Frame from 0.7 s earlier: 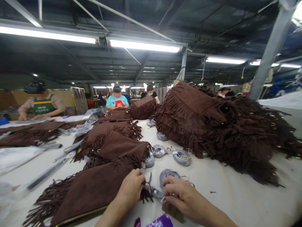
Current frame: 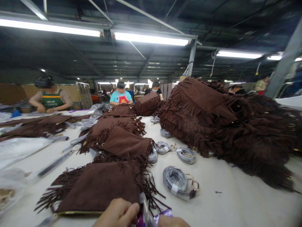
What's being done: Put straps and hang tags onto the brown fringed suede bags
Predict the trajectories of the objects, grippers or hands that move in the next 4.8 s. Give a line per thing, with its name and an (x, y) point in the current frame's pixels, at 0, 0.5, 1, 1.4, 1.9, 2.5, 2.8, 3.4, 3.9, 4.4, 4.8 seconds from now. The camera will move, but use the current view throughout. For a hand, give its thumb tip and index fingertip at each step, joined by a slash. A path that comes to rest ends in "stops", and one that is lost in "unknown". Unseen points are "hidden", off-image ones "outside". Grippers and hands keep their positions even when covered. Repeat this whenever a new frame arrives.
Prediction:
plastic-wrapped strap: (147, 212) (124, 219) (113, 226) (113, 219) (116, 220) outside outside (107, 219) stops
kraft hang tag with string: hidden hidden hidden outside hidden hidden hidden (125, 222) (128, 214) (127, 214) (124, 204)
left hand: (141, 202)/outside (130, 206)/(128, 222) (121, 196)/outside (119, 202)/(120, 220) (122, 205)/(122, 223) (116, 221)/outside (105, 215)/(115, 212) (108, 184)/(108, 192) (119, 198)/(119, 201) (118, 194)/(112, 205) (109, 192)/(106, 197)

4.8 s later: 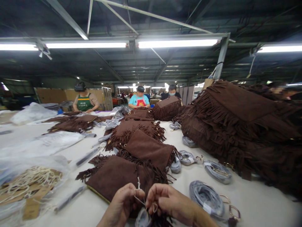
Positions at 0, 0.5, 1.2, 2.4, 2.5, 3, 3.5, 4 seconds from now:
kraft hang tag with string: (152, 209) (156, 202) hidden (146, 188) (151, 188) hidden hidden hidden
left hand: (137, 193)/(134, 197) (139, 200)/(137, 204) (153, 210)/(161, 213) (139, 186)/(149, 169) (150, 194)/(153, 163) outside/(19, 223) outside/(6, 224) outside/(7, 225)
right hand: (155, 209)/(150, 202) (155, 195)/(154, 189) (150, 188)/(152, 189) unknown

